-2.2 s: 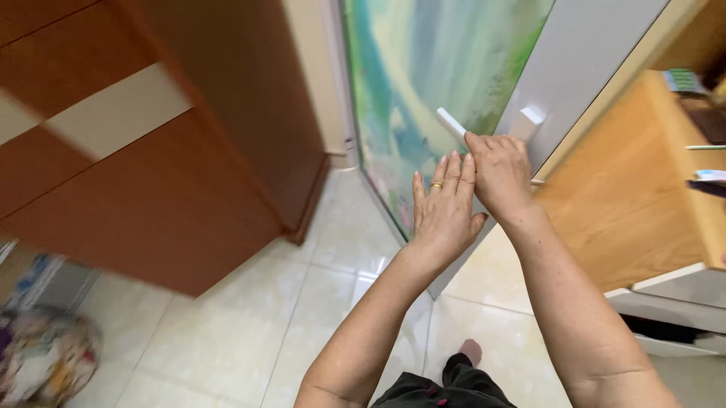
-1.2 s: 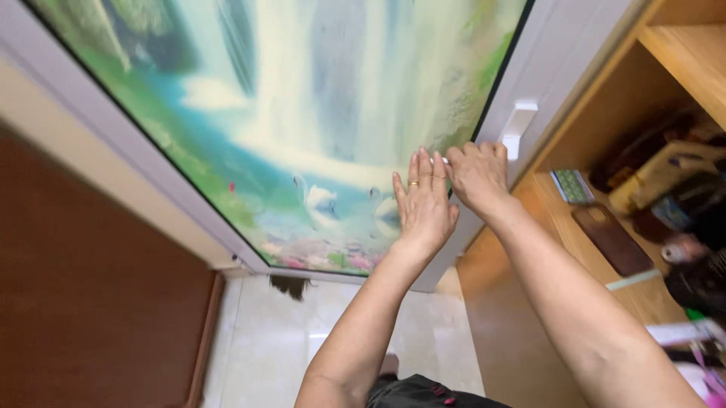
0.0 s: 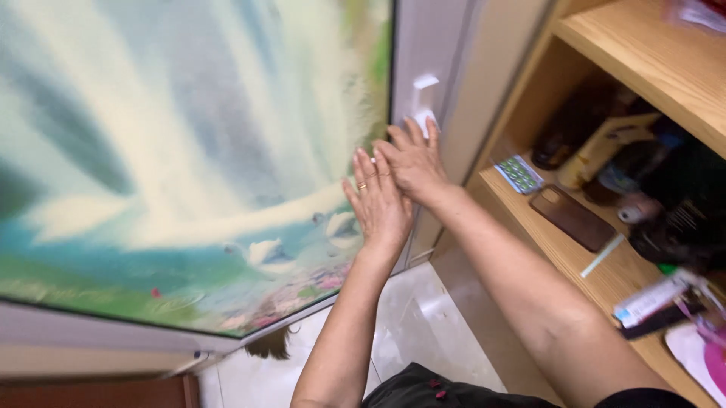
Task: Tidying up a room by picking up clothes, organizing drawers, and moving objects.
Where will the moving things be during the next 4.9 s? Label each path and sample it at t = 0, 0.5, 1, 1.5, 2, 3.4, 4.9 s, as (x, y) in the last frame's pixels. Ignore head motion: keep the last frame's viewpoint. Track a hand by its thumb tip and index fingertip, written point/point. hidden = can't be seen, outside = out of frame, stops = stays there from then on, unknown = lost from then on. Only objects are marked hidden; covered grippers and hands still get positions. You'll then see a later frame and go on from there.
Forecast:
door with waterfall picture: (216, 164) (369, 189) (369, 189) (369, 189) hidden hidden hidden
left hand: (404, 192)/(375, 150) (577, 265)/(587, 216) outside outside outside outside outside
right hand: (378, 163)/(375, 143) (576, 232)/(583, 209) outside outside outside outside outside

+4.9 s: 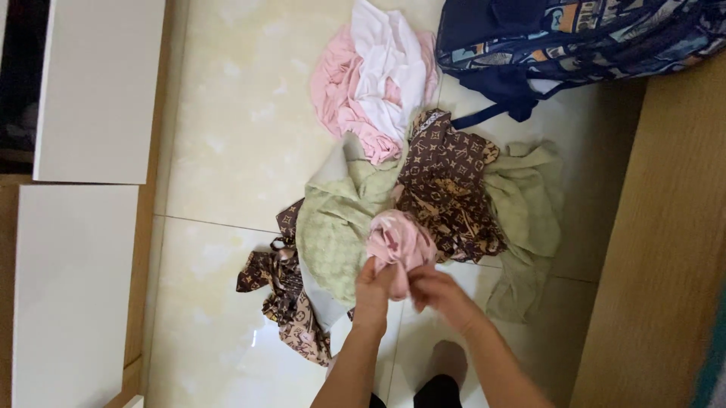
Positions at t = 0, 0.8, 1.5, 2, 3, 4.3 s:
pink garment: (399, 247) (401, 285) (389, 272) (253, 343) outside outside
brown patterned garment: (451, 193) (377, 239) (346, 247) (308, 322) outside hidden
light green towel: (346, 227) (346, 227) (482, 207) (479, 259) (299, 298) outside
left hand: (394, 266)/(394, 253) (353, 264)/(371, 257) (309, 289)/(296, 269) outside unknown
right hand: (415, 284)/(406, 281) (402, 319)/(394, 314) (435, 207)/(435, 206) outside/(703, 258) unknown

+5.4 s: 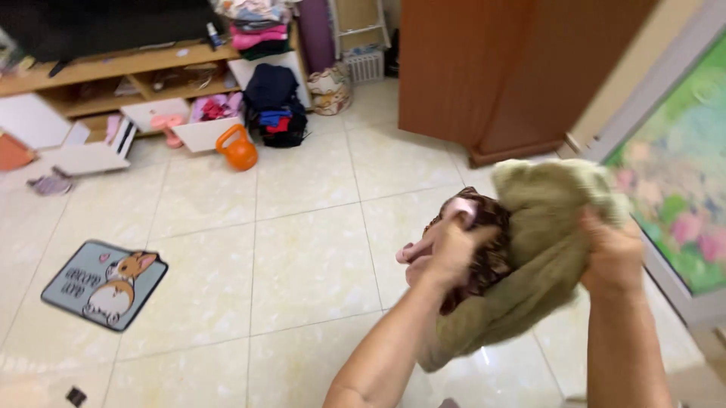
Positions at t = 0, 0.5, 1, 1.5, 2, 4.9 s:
pink garment: (422, 258) (348, 203) (360, 150) (319, 119) (342, 79) outside
brown patterned garment: (482, 244) (411, 179) (374, 125) (361, 95) (339, 48) outside
light green towel: (539, 249) (471, 189) (390, 90) (353, 39) (325, 15) outside
left hand: (500, 231)/(491, 209) (406, 171)/(408, 155) (361, 109)/(364, 91) (360, 66)/(350, 48) (318, 20)/(317, 20) outside
right hand: (587, 205)/(577, 180) (487, 141)/(479, 138) (398, 67)/(395, 67) (356, 26)/(349, 28) (336, 60)/(334, 51) unknown

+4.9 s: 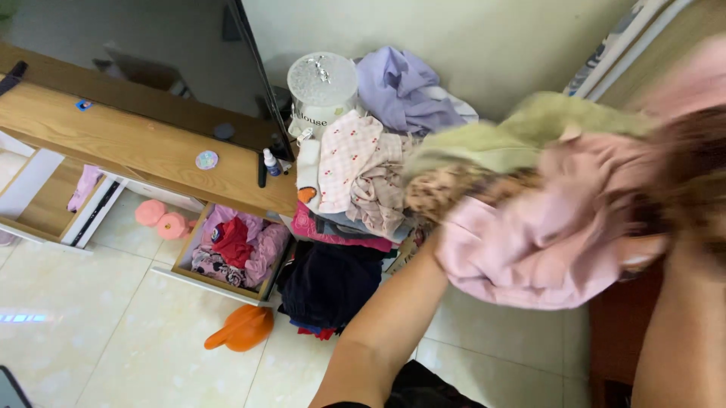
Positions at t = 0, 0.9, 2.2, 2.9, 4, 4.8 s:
pink garment: (539, 232) (552, 384) (467, 257) hidden hidden (405, 269)
brown patterned garment: (675, 187) (596, 303) (497, 228) (429, 250) (417, 268) (417, 268)
light green towel: (510, 134) (520, 277) (463, 203) (437, 283) hidden (424, 287)
left hand: (468, 218)/(497, 216) (585, 279)/(579, 290) (467, 266)/(454, 239) (434, 284)/(420, 271) (252, 379)/(239, 371) (151, 393)/(150, 379)

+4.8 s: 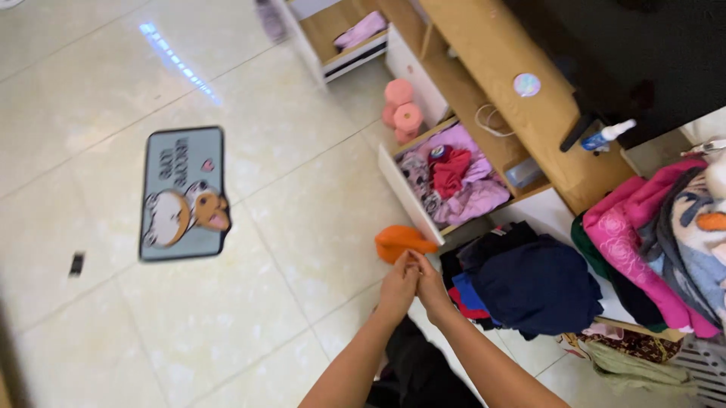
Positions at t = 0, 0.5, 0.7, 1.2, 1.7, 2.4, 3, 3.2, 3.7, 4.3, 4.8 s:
white-fronted drawer of clothes: (442, 184) (440, 175) (445, 172) (441, 183) (441, 183) (458, 177) (478, 166) stops
left hand: (413, 267)/(405, 251) (438, 214)/(430, 201) (442, 204)/(438, 190) (454, 182)/(465, 168) (454, 190)/(468, 166) (440, 176)/(452, 164) (466, 141)/(477, 123) (464, 142)/(476, 124) (447, 156)/(454, 136) (413, 238)/(414, 235) (411, 234)/(408, 231)
right hand: (413, 263)/(406, 251) (437, 222)/(451, 207) (441, 217)/(463, 205) (457, 196)/(477, 186) (457, 197)/(479, 187) (440, 197)/(450, 180) (477, 169)/(501, 150) (482, 168)/(499, 153) (471, 172)/(486, 157) (435, 244)/(435, 251) (414, 241)/(416, 244)

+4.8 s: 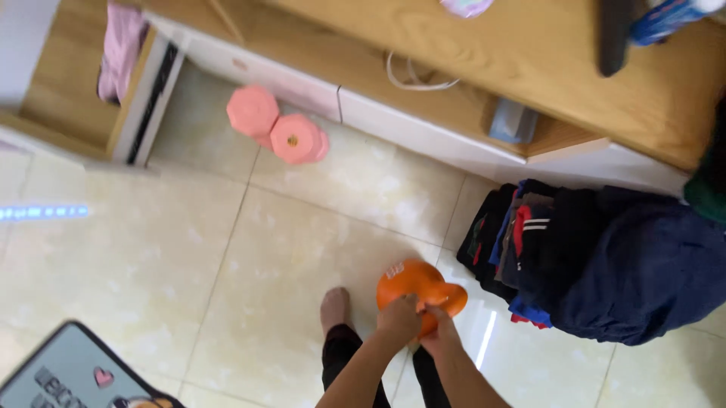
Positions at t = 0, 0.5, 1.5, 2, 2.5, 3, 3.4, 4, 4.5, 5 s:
orange kettlebell: (415, 295) (437, 345) outside outside outside outside outside outside stops
left hand: (422, 311)/(414, 304) (451, 371)/(440, 359) outside outside outside outside outside outside outside outside
right hand: (428, 304)/(431, 299) (432, 361)/(430, 352) outside outside outside outside outside outside outside outside

